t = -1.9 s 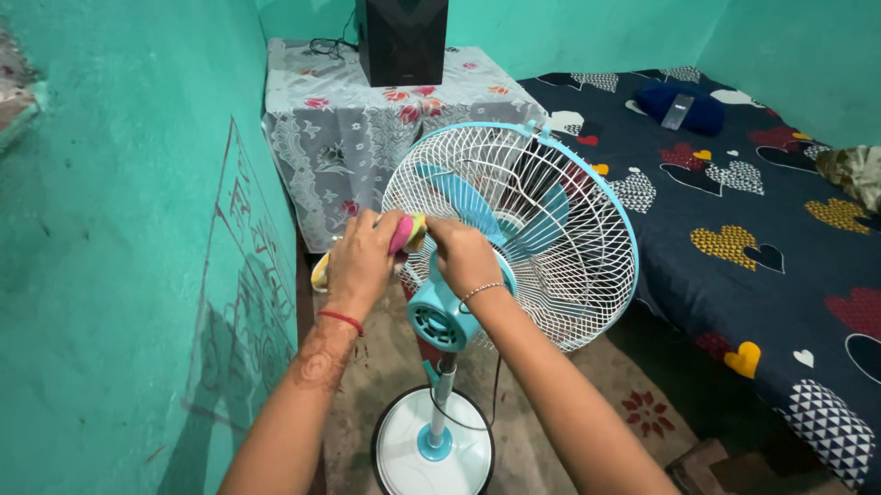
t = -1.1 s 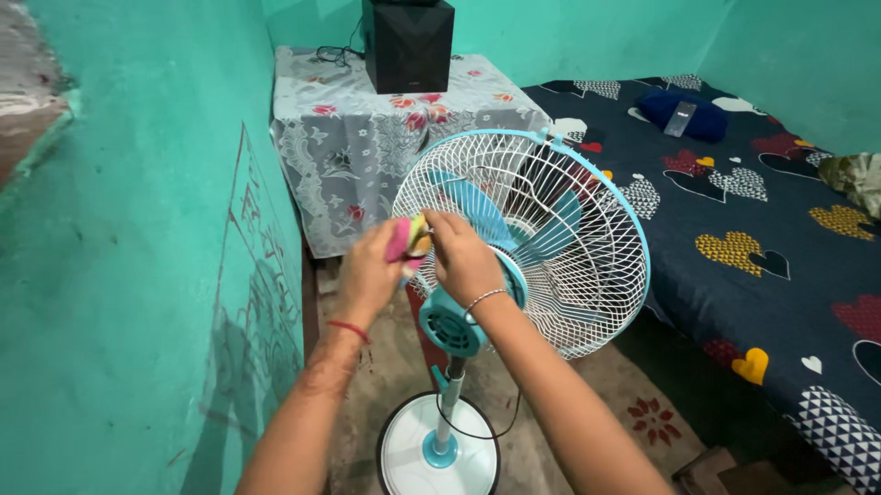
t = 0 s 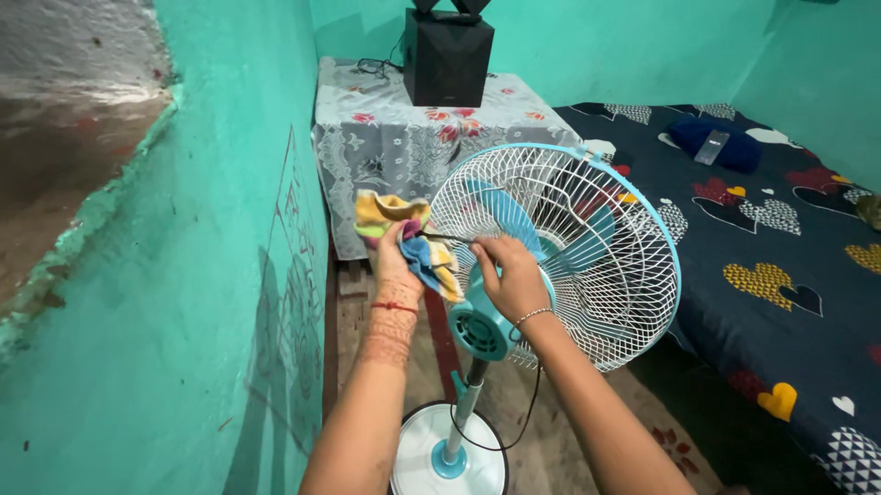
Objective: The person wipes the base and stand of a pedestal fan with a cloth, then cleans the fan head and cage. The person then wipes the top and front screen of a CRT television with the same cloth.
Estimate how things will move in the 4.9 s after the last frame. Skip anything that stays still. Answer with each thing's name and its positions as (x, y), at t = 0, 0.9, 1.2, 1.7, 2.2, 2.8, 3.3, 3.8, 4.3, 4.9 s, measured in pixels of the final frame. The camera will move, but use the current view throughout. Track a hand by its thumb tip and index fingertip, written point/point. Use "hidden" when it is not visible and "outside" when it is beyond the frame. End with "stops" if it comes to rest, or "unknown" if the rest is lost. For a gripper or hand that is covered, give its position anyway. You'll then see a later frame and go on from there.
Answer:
multicolored striped cloth: (409, 237) (383, 237) (464, 255) (375, 265) (457, 260) (468, 271) (468, 272) (498, 248) (494, 256) (462, 281)
black fan power cord: (538, 375) (548, 368) (532, 369) (565, 374) (544, 370) (549, 380) (541, 368) (546, 361) (540, 386) (544, 375)
left hand: (402, 217)/(400, 210) (398, 249)/(373, 230) (459, 273)/(460, 243) (386, 256)/(367, 252) (454, 269)/(453, 254) (462, 283)/(469, 265) (465, 285)/(467, 271) (514, 277)/(518, 256) (490, 263)/(498, 248) (461, 290)/(455, 266)
right hand: (475, 250)/(477, 244) (499, 265)/(506, 260) (479, 260)/(481, 252) (516, 286)/(514, 273) (484, 267)/(485, 251) (484, 272)/(482, 260) (507, 286)/(506, 280) (525, 252)/(521, 229) (511, 268)/(509, 246) (500, 277)/(485, 256)

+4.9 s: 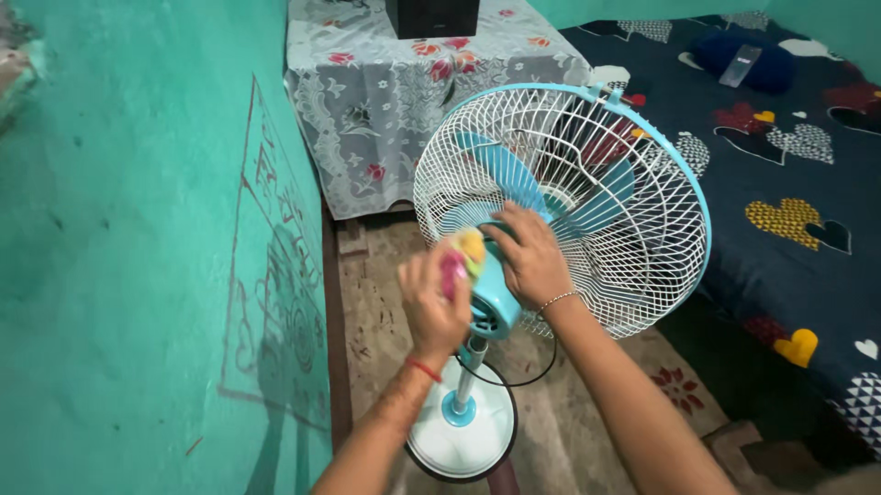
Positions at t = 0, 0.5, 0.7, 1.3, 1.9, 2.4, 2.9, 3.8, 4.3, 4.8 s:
multicolored striped cloth: (460, 263) (470, 273) (457, 302) (480, 302) (497, 335) (477, 295) (459, 298) (461, 318) (483, 311) (464, 350)
black fan power cord: (555, 352) (561, 335) stops
left hand: (459, 274)/(451, 244) (476, 272)/(468, 262) (438, 279)/(449, 271) (488, 309)/(473, 294) (508, 355)/(506, 337) (486, 309)/(459, 287) (461, 300)/(455, 295) (433, 312)/(431, 306) (501, 331)/(504, 318) (480, 354)/(484, 336)
right hand: (505, 254)/(486, 230) (504, 254)/(493, 233) (503, 263)/(491, 254) (492, 271)/(491, 270) (485, 267)/(477, 268) (485, 267)/(480, 265) (489, 263)/(489, 262) (492, 267)/(491, 262) (492, 270)/(488, 265) (494, 270)/(480, 266)

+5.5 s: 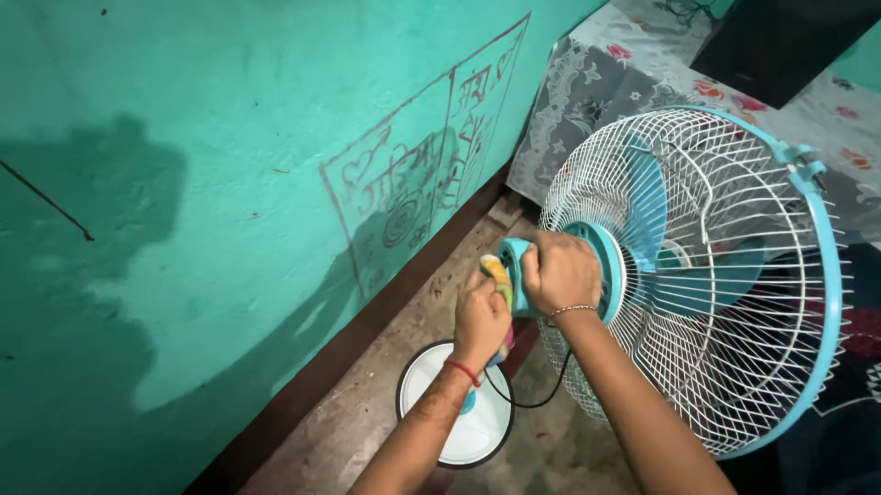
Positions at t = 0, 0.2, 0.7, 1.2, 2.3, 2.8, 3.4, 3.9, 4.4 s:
multicolored striped cloth: (500, 292) (506, 307) (506, 264) (493, 282) (501, 349) (529, 309) (585, 304) (611, 349) (772, 472)
left hand: (496, 295)/(501, 286) (500, 296)/(504, 293) (500, 241)/(511, 233) (500, 302)/(505, 285) (490, 287)/(507, 296) (525, 245)/(524, 252) (640, 276)/(601, 259) (678, 340)/(743, 275) outside
right hand: (531, 246)/(531, 242) (534, 247)/(531, 243) (534, 250)/(527, 238) (535, 247)/(536, 239) (538, 249)/(536, 240) (537, 253)/(531, 230) (556, 274)/(560, 222) (718, 267)/(742, 196) (880, 361)/outside

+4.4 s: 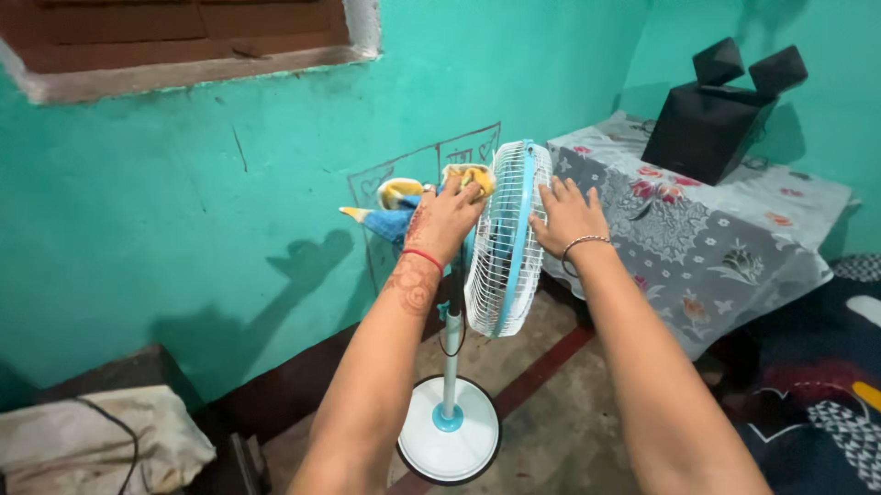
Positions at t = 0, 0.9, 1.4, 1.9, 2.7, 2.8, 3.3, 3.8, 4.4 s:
multicolored striped cloth: (416, 203) (90, 270) outside hidden hidden hidden hidden hidden hidden
left hand: (468, 213)/(480, 201) (213, 260)/(224, 235) outside unknown
right hand: (532, 219)/(544, 182) (379, 231)/(379, 180) outside outside unknown

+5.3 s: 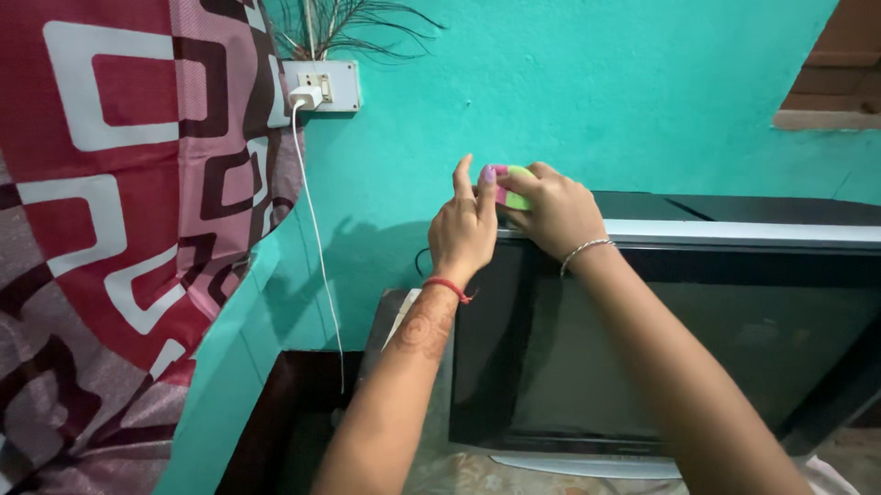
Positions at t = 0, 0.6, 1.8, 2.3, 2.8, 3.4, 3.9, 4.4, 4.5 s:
multicolored striped cloth: (511, 188) (508, 222) (494, 227) (555, 229) (530, 229) (611, 230) (624, 202) (622, 224) (624, 225)
left hand: (489, 177)/(466, 156) (471, 175)/(457, 158) (449, 164)/(468, 163) (500, 208)/(489, 231) (528, 284)/(498, 209) (526, 284)/(492, 208) (552, 290)/(513, 194) (590, 292)/(547, 211) (596, 294)/(558, 187)
right hand: (504, 207)/(498, 180) (495, 236)/(481, 203) (475, 241)/(471, 231) (537, 241)/(530, 231) (513, 241)/(501, 226) (594, 242)/(579, 228) (610, 211)/(604, 184) (612, 221)/(600, 211) (615, 224)/(602, 213)

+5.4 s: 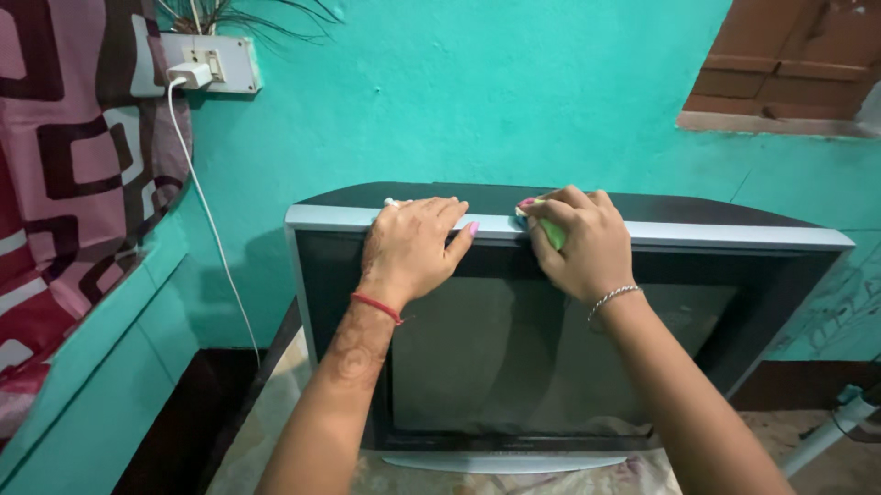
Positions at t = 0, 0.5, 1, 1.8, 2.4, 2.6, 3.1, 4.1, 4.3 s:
multicolored striped cloth: (544, 223) (525, 236) (597, 235) (680, 232) (739, 232) (776, 236) (855, 241) (852, 263) (864, 268)
left hand: (471, 227)/(462, 209) (490, 227)/(486, 219) (513, 229)/(502, 209) (649, 248)/(643, 216) (701, 257)/(694, 221) (707, 261)/(704, 225) (716, 265)/(722, 229) (710, 269)/(714, 232) (712, 272)/(717, 232)
right hand: (534, 221)/(525, 209) (518, 236)/(508, 226) (589, 235)/(579, 229) (668, 230)/(662, 220) (728, 232)/(719, 221) (764, 235)/(753, 226) (846, 243)/(834, 230) (839, 258)/(855, 229) (855, 266)/(870, 247)

